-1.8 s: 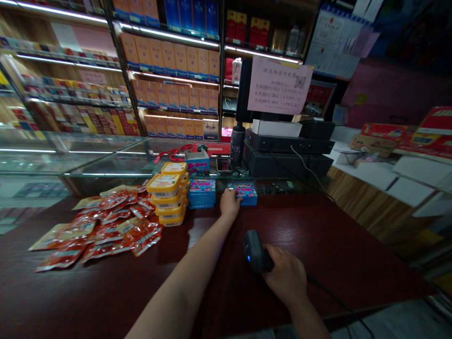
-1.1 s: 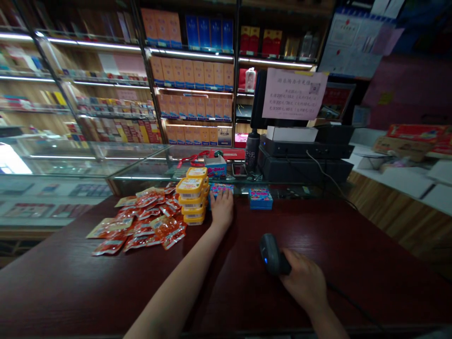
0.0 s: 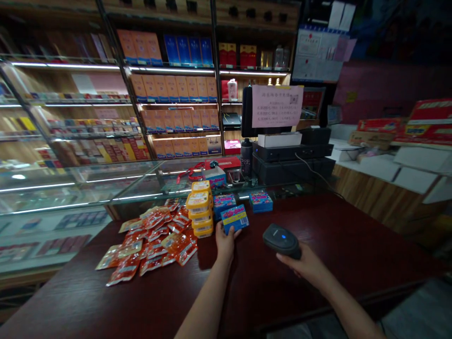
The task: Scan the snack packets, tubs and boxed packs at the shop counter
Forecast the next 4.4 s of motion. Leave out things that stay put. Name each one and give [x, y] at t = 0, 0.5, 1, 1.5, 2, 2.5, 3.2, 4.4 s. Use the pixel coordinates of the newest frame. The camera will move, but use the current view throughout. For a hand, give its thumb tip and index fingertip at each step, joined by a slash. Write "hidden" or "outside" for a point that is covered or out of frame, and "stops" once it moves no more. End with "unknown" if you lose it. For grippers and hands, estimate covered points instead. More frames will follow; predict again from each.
black barcode scanner: [282, 241] [285, 242] [281, 253] [281, 251] [280, 251] [281, 251] [282, 252] [286, 239]
blue and pink boxed pack: [234, 219] [236, 219] [240, 216] [260, 194] [258, 196] [261, 194] stops
blue and pink boxed pack: [224, 201] [224, 201] [224, 201] [224, 201] [224, 201] [224, 201] [230, 204] [238, 217]
left hand: [233, 224]/[226, 222] [235, 225]/[228, 222] [241, 222]/[233, 216] [262, 200]/[264, 198] [254, 203]/[254, 200] [256, 203]/[258, 201] [237, 212]/[241, 208] [235, 224]/[230, 223]
right hand: [278, 254]/[279, 251] [281, 254]/[283, 251] [295, 260]/[285, 248] [294, 259]/[286, 246] [295, 259]/[285, 246] [294, 259]/[285, 247] [294, 259]/[287, 249] [280, 252]/[285, 253]

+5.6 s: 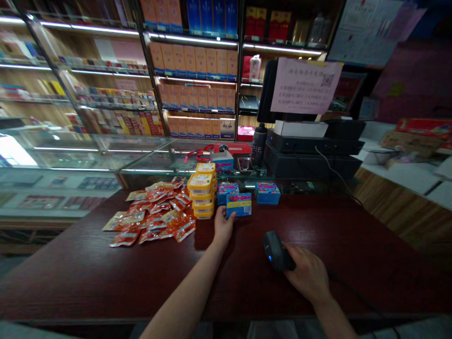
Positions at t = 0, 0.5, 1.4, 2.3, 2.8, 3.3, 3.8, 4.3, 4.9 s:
black barcode scanner: [277, 252] [276, 251] [275, 249] [276, 251] [276, 252] [282, 238] [285, 237] [277, 244] [275, 252]
blue and pink boxed pack: [239, 205] [254, 186] [265, 186] stops
blue and pink boxed pack: [228, 187] [228, 187] [228, 187] [229, 188] [244, 203] [236, 204] [237, 204] [237, 204] [240, 199]
left hand: [235, 212]/[230, 210] [255, 191]/[256, 189] [261, 192]/[260, 188] [239, 201]/[239, 191] [235, 207]/[239, 202] [235, 211]/[229, 209] [237, 212]/[231, 210] [236, 212]/[230, 210] [237, 207]/[233, 203]
right hand: [288, 262]/[281, 246] [289, 260]/[281, 245] [289, 260]/[280, 246] [290, 262]/[281, 246] [289, 262]/[281, 247] [282, 251]/[282, 242] [279, 251]/[280, 245] [281, 258]/[281, 248] [289, 261]/[280, 246]

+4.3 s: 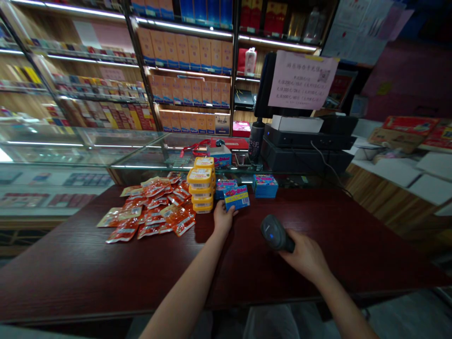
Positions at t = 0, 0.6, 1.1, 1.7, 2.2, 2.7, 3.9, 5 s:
blue and pink boxed pack: [237, 198] [240, 193] [265, 176] [265, 178] stops
blue and pink boxed pack: [225, 185] [225, 185] [225, 185] [225, 185] [225, 185] [225, 185] [234, 197] [235, 196]
left hand: [236, 205]/[229, 203] [237, 200]/[232, 197] [265, 182]/[266, 180] [261, 183]/[258, 180] [262, 185]/[262, 179] [249, 192]/[250, 182] [235, 203]/[229, 199] [235, 203]/[229, 201]

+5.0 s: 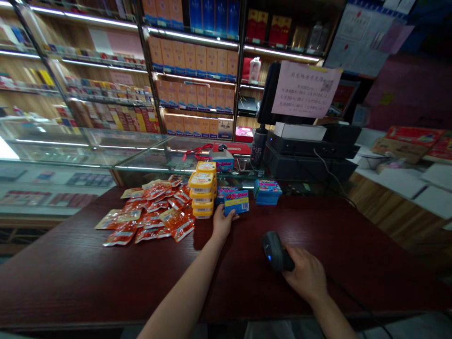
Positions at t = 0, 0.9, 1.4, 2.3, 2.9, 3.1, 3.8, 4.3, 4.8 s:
black barcode scanner: [276, 252] [273, 250] [273, 250] [273, 252] [274, 252] [275, 253] [282, 244] [281, 244] [273, 252]
blue and pink boxed pack: [237, 202] [272, 183] stops
blue and pink boxed pack: [224, 190] [224, 190] [224, 190] [226, 192] [233, 199] [241, 208] [233, 203] stops
left hand: [237, 209]/[230, 206] [274, 192]/[275, 193] [264, 189]/[263, 187] [238, 206]/[240, 196] [230, 208]/[230, 205] [233, 214]/[229, 212] [230, 212]/[225, 211] stops
right hand: [289, 263]/[281, 245] [286, 260]/[278, 245] [287, 260]/[278, 245] [289, 263]/[278, 247] [288, 263]/[279, 248] [288, 264]/[280, 248] [277, 258]/[277, 248] [277, 258]/[277, 246] [285, 262]/[277, 249]

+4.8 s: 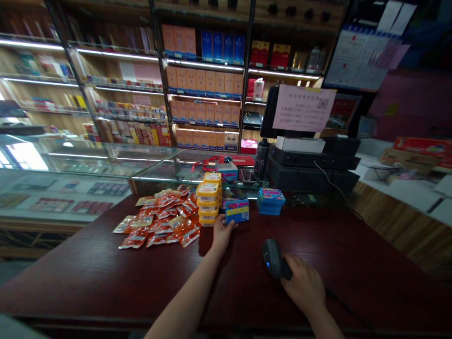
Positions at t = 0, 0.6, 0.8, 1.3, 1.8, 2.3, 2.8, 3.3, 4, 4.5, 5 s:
black barcode scanner: [275, 261] [273, 260] [273, 259] [272, 260] [273, 261] [273, 261] [275, 262] [280, 250] [283, 251] [275, 258] [272, 260]
blue and pink boxed pack: [237, 211] [273, 185] [277, 191] [273, 191] stops
blue and pink boxed pack: [227, 202] [227, 202] [227, 202] [227, 202] [227, 202] [234, 204] [242, 214] [236, 213] [237, 213] [239, 217] [253, 188]
left hand: [235, 220]/[229, 217] [268, 190]/[271, 186] [279, 194]/[281, 196] [266, 195]/[267, 195] [258, 200]/[259, 194] [239, 213]/[240, 210] [233, 213]/[235, 214] [233, 219]/[229, 217] [233, 219]/[229, 218] [236, 218]/[231, 217] [252, 195]/[251, 194]
right hand: [287, 271]/[280, 258] [287, 271]/[278, 256] [288, 271]/[278, 256] [287, 271]/[278, 256] [287, 272]/[278, 257] [287, 272]/[278, 258] [287, 274]/[280, 258] [279, 262]/[280, 253] [277, 262]/[279, 259] [285, 268]/[280, 257] [286, 271]/[277, 256]

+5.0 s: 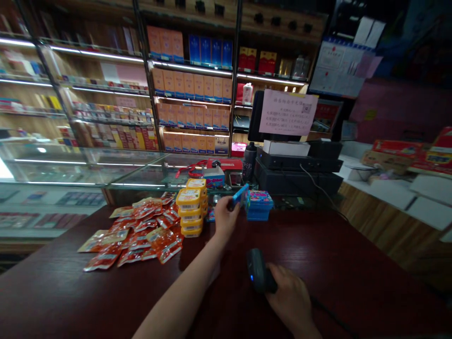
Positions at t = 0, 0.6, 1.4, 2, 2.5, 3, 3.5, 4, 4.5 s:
black barcode scanner: [259, 272] [259, 272] [259, 275] [260, 275] [261, 273] [264, 263] [270, 256] [264, 263] [257, 271]
blue and pink boxed pack: [239, 196] [261, 195] stops
blue and pink boxed pack: [211, 215] [211, 215] [211, 215] [223, 222] [227, 221] [223, 223] [222, 222] [223, 223] [224, 204]
left hand: [238, 204]/[237, 202] [263, 205]/[262, 197] [233, 220]/[229, 210] [230, 233]/[220, 222] [229, 222]/[224, 226] [222, 225]/[219, 228] [220, 224]/[217, 225] [222, 225]/[218, 225] [228, 211]/[222, 207]
right hand: [274, 284]/[265, 268] [273, 284]/[264, 268] [273, 285]/[265, 270] [275, 286]/[266, 270] [274, 286]/[266, 271] [269, 277]/[268, 265] [261, 270]/[267, 270] [266, 276]/[267, 266] [272, 285]/[263, 269]

